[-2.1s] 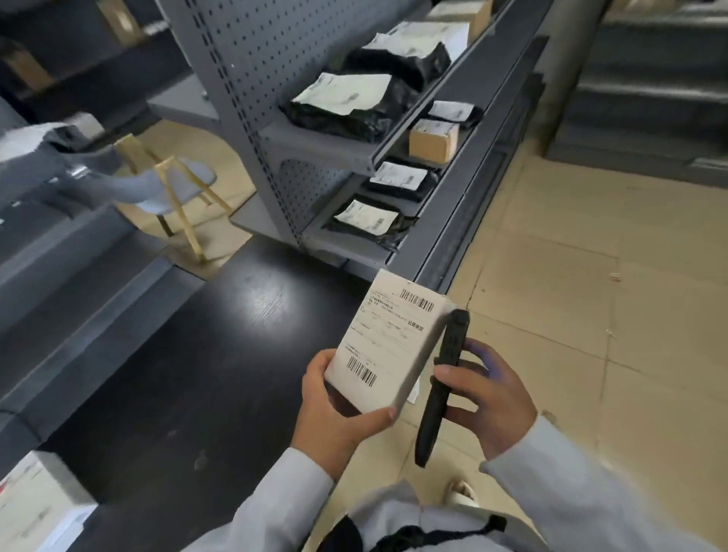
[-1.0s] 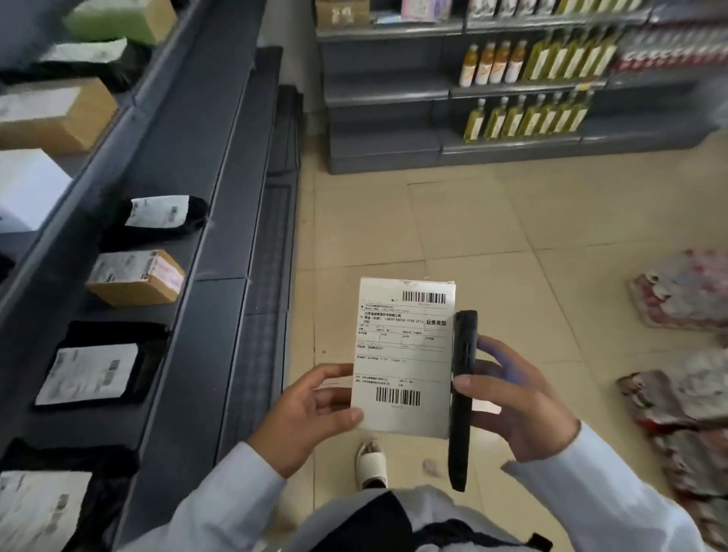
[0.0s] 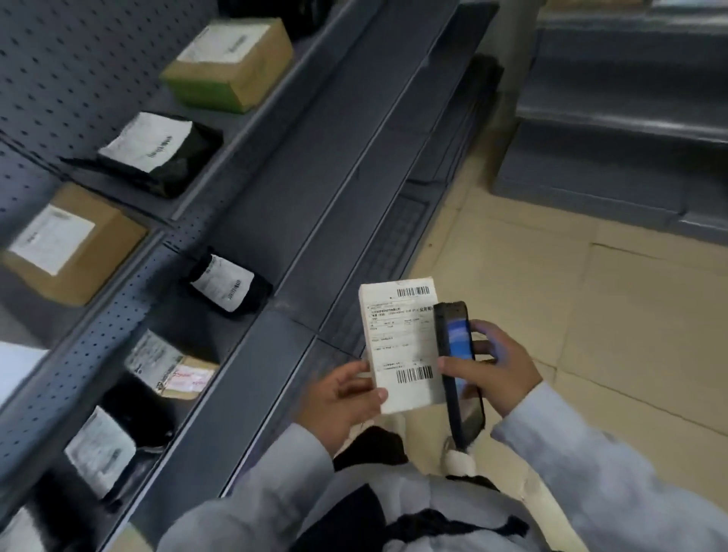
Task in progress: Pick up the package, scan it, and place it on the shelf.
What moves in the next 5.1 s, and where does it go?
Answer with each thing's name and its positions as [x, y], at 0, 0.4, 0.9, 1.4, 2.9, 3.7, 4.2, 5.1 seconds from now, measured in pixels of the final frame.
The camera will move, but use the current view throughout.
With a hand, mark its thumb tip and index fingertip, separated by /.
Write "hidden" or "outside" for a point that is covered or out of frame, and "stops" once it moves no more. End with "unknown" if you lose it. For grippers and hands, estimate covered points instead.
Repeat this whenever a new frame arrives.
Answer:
black handheld scanner: [460, 373] [448, 261] [410, 195] [375, 217] [317, 206] [401, 265] [357, 366] outside
small white box with shipping label: [402, 345] [405, 256] [372, 199] [335, 239] [271, 237] [271, 237] [271, 237] hidden
left hand: [381, 400]/[375, 373] [399, 290]/[391, 281] [369, 225]/[361, 221] [346, 258]/[337, 257] [279, 255]/[270, 255] [382, 322]/[366, 315] [323, 491]/[307, 485] outside
right hand: [437, 364]/[452, 321] [421, 252]/[438, 230] [391, 193]/[397, 182] [357, 213]/[358, 212] [305, 204]/[306, 204] [389, 262]/[383, 271] [346, 371]/[342, 372] outside

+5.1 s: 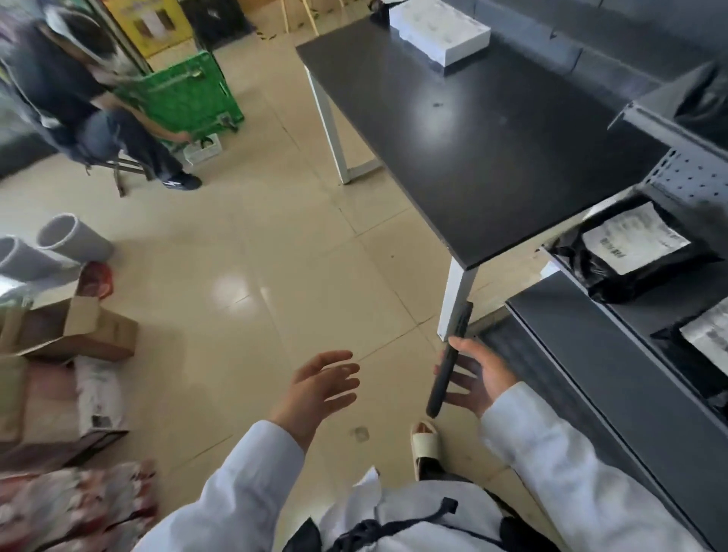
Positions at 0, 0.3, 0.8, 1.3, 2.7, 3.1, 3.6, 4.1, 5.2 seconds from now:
black handheld scanner: [449, 360] [398, 289] [375, 146] [406, 105] [385, 51] [378, 50] [378, 68] [385, 77] [379, 103]
white box with red mark and bottom hang tab: [460, 38] [460, 38] [460, 38] [460, 38] [460, 38] [460, 38] [464, 36] [447, 56] [383, 97]
left hand: [344, 375]/[353, 361] [317, 309]/[324, 301] [293, 157]/[300, 151] [351, 93]/[358, 90] [448, 51]/[454, 33] [456, 46]/[461, 34] [461, 47]/[463, 32] [438, 68]/[454, 48] [364, 102]/[368, 83]
right hand: [447, 345]/[445, 345] [395, 273]/[395, 277] [374, 130]/[378, 138] [407, 93]/[409, 103] [396, 38]/[399, 54] [389, 37]/[393, 53] [390, 50]/[393, 78] [396, 60]/[397, 86] [391, 84]/[391, 107]

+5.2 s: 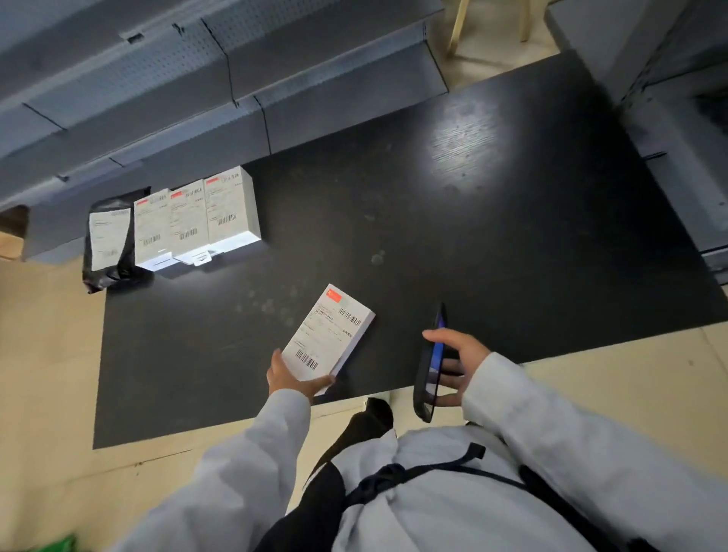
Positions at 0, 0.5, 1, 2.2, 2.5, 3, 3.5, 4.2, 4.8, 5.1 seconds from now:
black handheld scanner: [430, 365] [357, 353] [310, 368] [395, 338] [433, 324] outside outside hidden hidden hidden
white box with red mark and bottom hang tab: [328, 336] [352, 300] [353, 298] [377, 315] [408, 300] outside outside hidden hidden hidden
left hand: [335, 373]/[285, 351] [329, 335]/[320, 287] [326, 316]/[331, 283] [364, 327]/[362, 307] [385, 318]/[392, 284] [654, 268]/[680, 227] outside unknown
right hand: [416, 335]/[425, 343] [339, 328]/[356, 338] [299, 336]/[311, 358] [379, 316]/[401, 321] [420, 300]/[438, 303] outside outside unknown

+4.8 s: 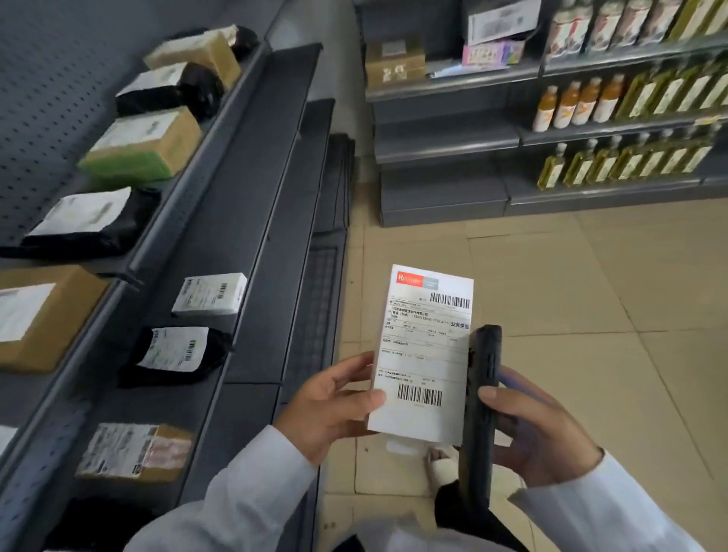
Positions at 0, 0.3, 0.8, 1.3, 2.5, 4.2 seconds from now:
black handheld scanner: [480, 419] [445, 291] [350, 188] [296, 174] [285, 208] [273, 200]
white box with red mark and bottom hang tab: [422, 354] [397, 280] [322, 212] [276, 205] [253, 234] [228, 245]
left hand: [391, 404]/[385, 360] [379, 314]/[367, 291] [314, 224]/[321, 232] [275, 208]/[282, 223] [269, 240]/[264, 250] [252, 251]/[245, 260]
right hand: [489, 414]/[455, 364] [451, 275]/[422, 268] [340, 173]/[338, 183] [284, 169]/[286, 174] [277, 210]/[273, 209] [265, 201]/[267, 200]

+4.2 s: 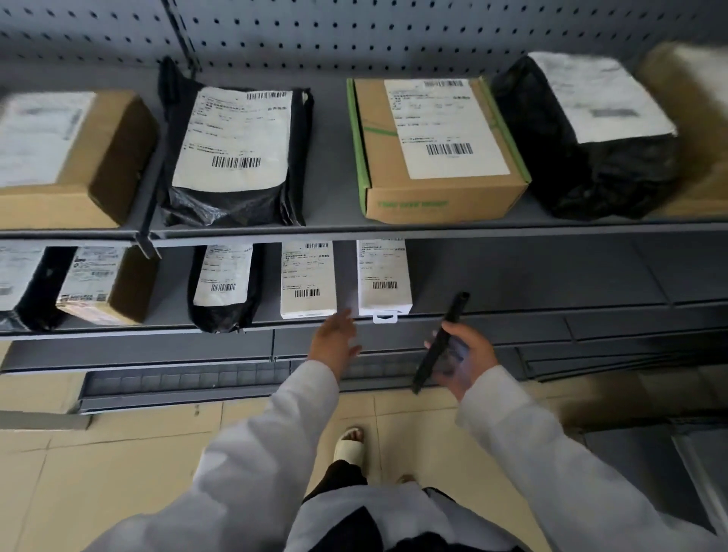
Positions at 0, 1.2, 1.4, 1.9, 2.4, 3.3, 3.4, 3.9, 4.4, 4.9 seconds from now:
black handheld scanner: [440, 343] outside outside outside outside outside outside outside outside outside
left hand: [351, 328]/[348, 315] outside outside outside outside outside outside outside outside outside
right hand: [436, 329]/[437, 332] outside outside outside outside outside outside outside outside outside

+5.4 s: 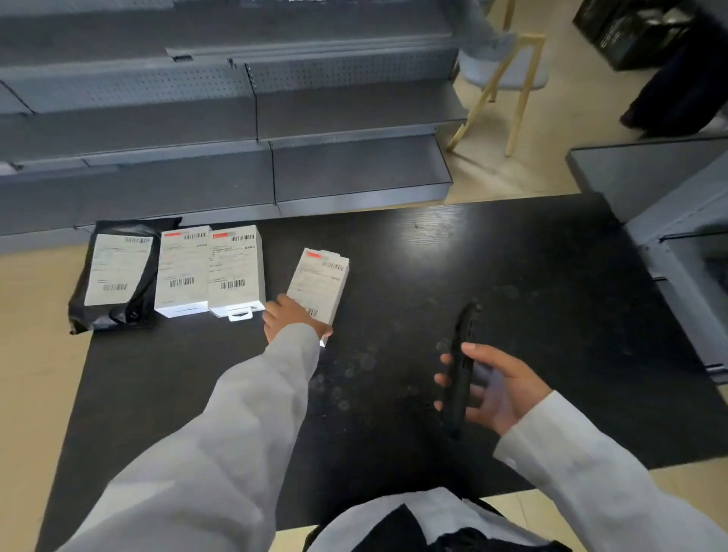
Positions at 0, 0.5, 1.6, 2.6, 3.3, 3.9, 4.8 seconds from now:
black handheld scanner: [460, 370] [502, 439] [450, 480] [457, 526] [416, 502] [438, 458] outside
white box with red mark and top hang tab: [316, 289] [444, 434] [423, 386] [431, 391] [389, 415] [403, 424] outside
left hand: [329, 330]/[283, 302] [420, 483]/[415, 404] [369, 411]/[382, 361] [400, 411]/[406, 342] [381, 460]/[347, 417] [383, 431]/[388, 411] outside
right hand: [460, 352]/[448, 346] [492, 409]/[486, 415] [444, 431]/[420, 462] [483, 484]/[451, 505] [415, 466]/[428, 485] [431, 436]/[443, 435] outside

